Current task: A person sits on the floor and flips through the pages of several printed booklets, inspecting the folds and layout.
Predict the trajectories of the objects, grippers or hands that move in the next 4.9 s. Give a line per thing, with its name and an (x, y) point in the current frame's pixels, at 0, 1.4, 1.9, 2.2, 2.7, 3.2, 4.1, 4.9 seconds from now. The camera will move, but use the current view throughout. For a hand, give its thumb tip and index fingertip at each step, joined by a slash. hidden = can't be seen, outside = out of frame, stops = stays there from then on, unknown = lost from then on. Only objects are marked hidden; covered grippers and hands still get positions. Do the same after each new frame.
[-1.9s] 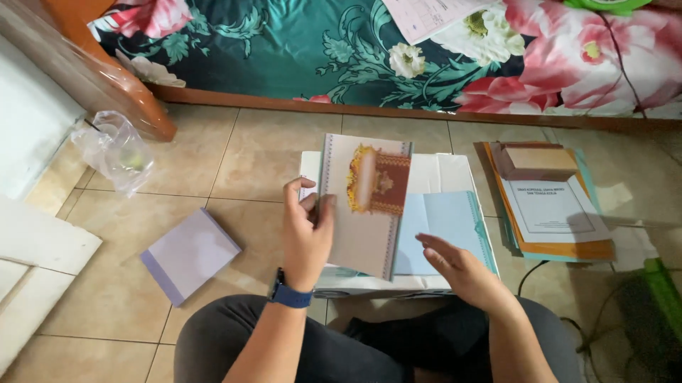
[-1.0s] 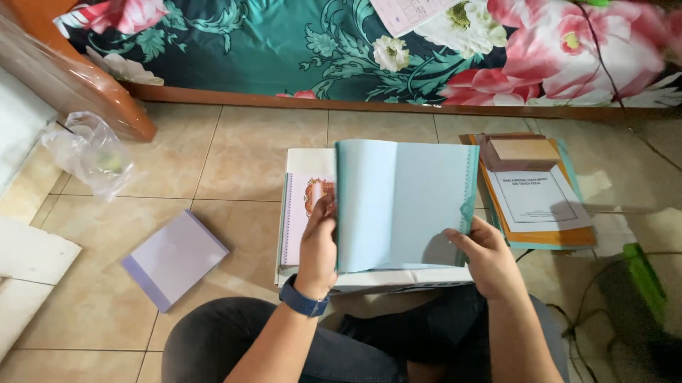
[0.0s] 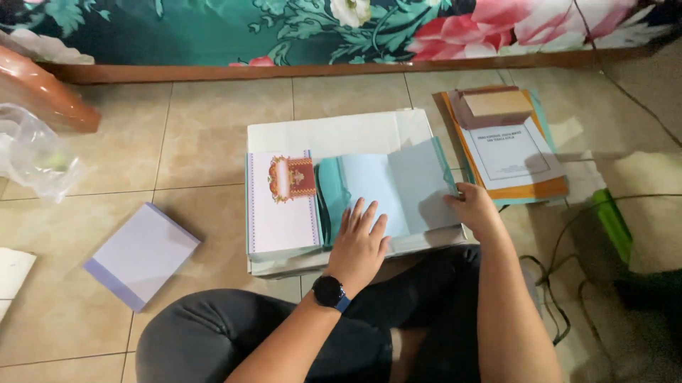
folded card with ornate crest and teal inside: (390, 194) (386, 198) (379, 210) (379, 210) (379, 210) hidden hidden hidden
folded card with ornate crest and teal inside: (283, 200) (283, 200) (277, 215) (275, 201) (381, 202) (404, 204) (412, 199) (386, 206)
left hand: (390, 237)/(385, 215) (380, 241)/(366, 215) (274, 212)/(235, 211) (253, 207)/(246, 196) (363, 219)/(360, 206) (325, 205)/(342, 198) (340, 202)/(333, 198) (382, 245)/(369, 215)
right hand: (447, 197)/(459, 187) (403, 240)/(398, 224) (323, 253)/(314, 221) (323, 254)/(314, 219) (383, 229)/(379, 207) (458, 197)/(459, 196) (485, 188)/(479, 181) (426, 202)/(451, 177)

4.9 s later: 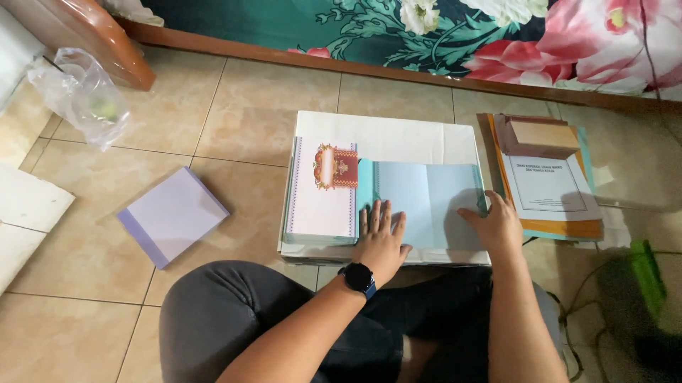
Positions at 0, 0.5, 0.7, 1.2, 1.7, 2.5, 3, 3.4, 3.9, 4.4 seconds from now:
folded card with ornate crest and teal inside: (424, 205) (416, 209) (414, 206) (407, 210) (407, 210) (407, 210) (407, 210) hidden hidden hidden
folded card with ornate crest and teal inside: (324, 188) (324, 188) (324, 188) (324, 188) (327, 194) (357, 178) (427, 200) (424, 192) (425, 190) (433, 191)
left hand: (409, 245)/(401, 213) (405, 246)/(398, 217) (405, 244)/(398, 215) (397, 251)/(389, 249) (316, 188)/(289, 181) (316, 172)/(308, 154) (412, 210)/(394, 181) (383, 190)/(365, 179) (360, 176)/(351, 169) (345, 177)/(341, 170)
right hand: (458, 211)/(487, 192) (411, 193)/(420, 171) (412, 212)/(419, 186) (424, 253)/(419, 240) (342, 239)/(338, 209) (401, 213)/(398, 187) (427, 222)/(419, 215) (465, 199)/(462, 205) (493, 194)/(487, 195) (498, 198)/(495, 194)

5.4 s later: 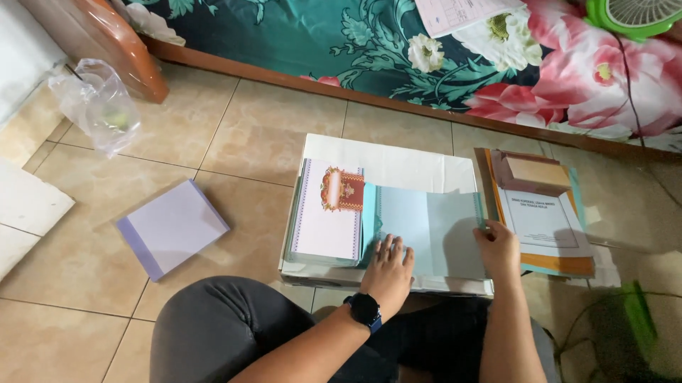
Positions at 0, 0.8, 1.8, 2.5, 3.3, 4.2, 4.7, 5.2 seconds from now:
folded card with ornate crest and teal inside: (425, 230) (426, 228) (395, 245) (395, 245) (395, 245) hidden hidden hidden
folded card with ornate crest and teal inside: (329, 211) (329, 211) (302, 230) (337, 219) (396, 254) (441, 234) (433, 237) (428, 235)
left hand: (411, 278)/(408, 249) (403, 268)/(403, 248) (350, 217)/(328, 202) (327, 203)/(319, 185) (413, 254)/(417, 264) (372, 221)/(367, 227) (418, 277)/(426, 266) (410, 278)/(404, 248)
right hand: (477, 232)/(486, 226) (421, 249)/(421, 223) (411, 253)/(424, 263) (420, 261)/(419, 255) (402, 281)/(416, 227) (508, 245)/(499, 240) (479, 249)/(482, 251) (469, 246)/(481, 248)

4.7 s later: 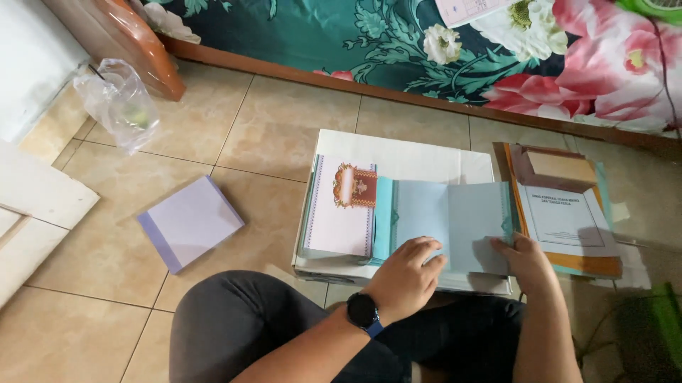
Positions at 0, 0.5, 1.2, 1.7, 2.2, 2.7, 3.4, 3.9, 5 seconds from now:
folded card with ornate crest and teal inside: (445, 226) (441, 225) (426, 224) (450, 235) (450, 235) (450, 235) (450, 235) hidden hidden
folded card with ornate crest and teal inside: (341, 206) (341, 206) (341, 206) (341, 206) (345, 205) (353, 201) (419, 223) (446, 206) (440, 227)
left hand: (431, 268)/(440, 257) (423, 269)/(417, 239) (419, 262)/(416, 237) (420, 275)/(415, 254) (346, 207)/(309, 184) (348, 204)/(326, 186) (432, 247)/(422, 226) (381, 215)/(390, 203) (429, 268)/(433, 248)
right hand: (496, 242)/(498, 244) (485, 239)/(498, 241) (425, 211)/(437, 189) (436, 257)/(443, 268) (438, 246)/(452, 264) (439, 250)/(450, 267) (443, 244)/(443, 217) (478, 241)/(475, 229) (493, 239)/(502, 224)

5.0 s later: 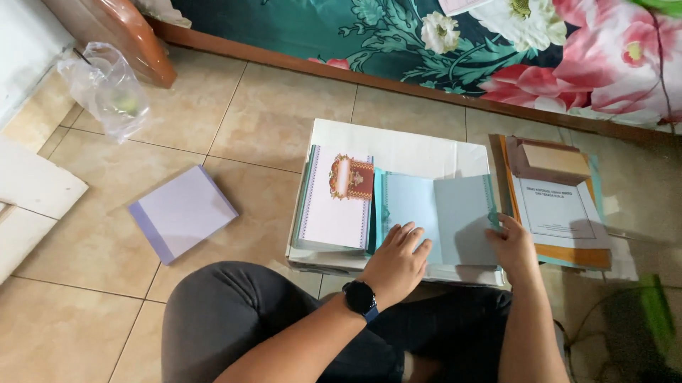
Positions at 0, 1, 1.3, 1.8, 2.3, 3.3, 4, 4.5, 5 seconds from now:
folded card with ornate crest and teal inside: (338, 199) (338, 199) (338, 199) (338, 199) (341, 194) (420, 204) (448, 207) (476, 209) (488, 204)
left hand: (424, 258)/(428, 239) (407, 260)/(408, 228) (408, 260)/(400, 225) (407, 276)/(402, 267) (323, 202)/(294, 181) (433, 244)/(425, 225) (370, 208)/(383, 190) (383, 208)/(378, 211) (395, 223)/(397, 198)
right hand: (487, 229)/(496, 215) (418, 219)/(428, 192) (420, 237)/(431, 210) (436, 252)/(441, 255) (419, 236)/(416, 227) (428, 249)/(423, 203) (485, 235)/(479, 233) (546, 232)/(539, 230) (540, 233)/(548, 229)

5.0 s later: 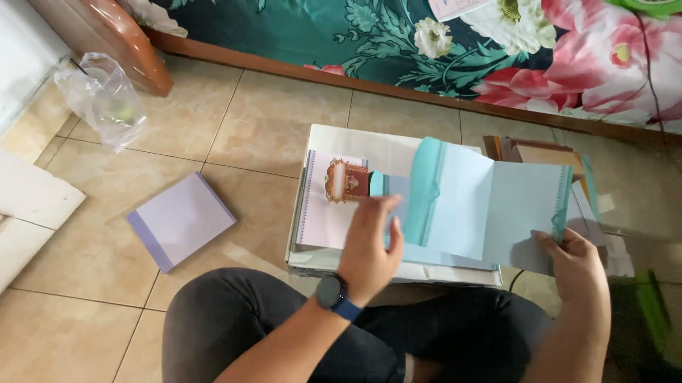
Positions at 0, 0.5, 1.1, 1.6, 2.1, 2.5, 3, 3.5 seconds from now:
folded card with ornate crest and teal inside: (486, 207) (438, 220) (434, 222) stops
left hand: (394, 226)/(396, 201) (411, 264)/(423, 246) (411, 263)/(406, 236) (410, 266)/(406, 238) (411, 265)/(403, 239) (413, 267)/(402, 238) (344, 210)/(299, 186) (334, 205)/(296, 179)
right hand: (538, 236)/(546, 231) (483, 235)/(490, 236) (473, 237)/(493, 226) (423, 231)/(427, 204) (421, 235)/(427, 211) (437, 268)/(438, 271) (438, 254)/(437, 258) (437, 255)/(438, 259)

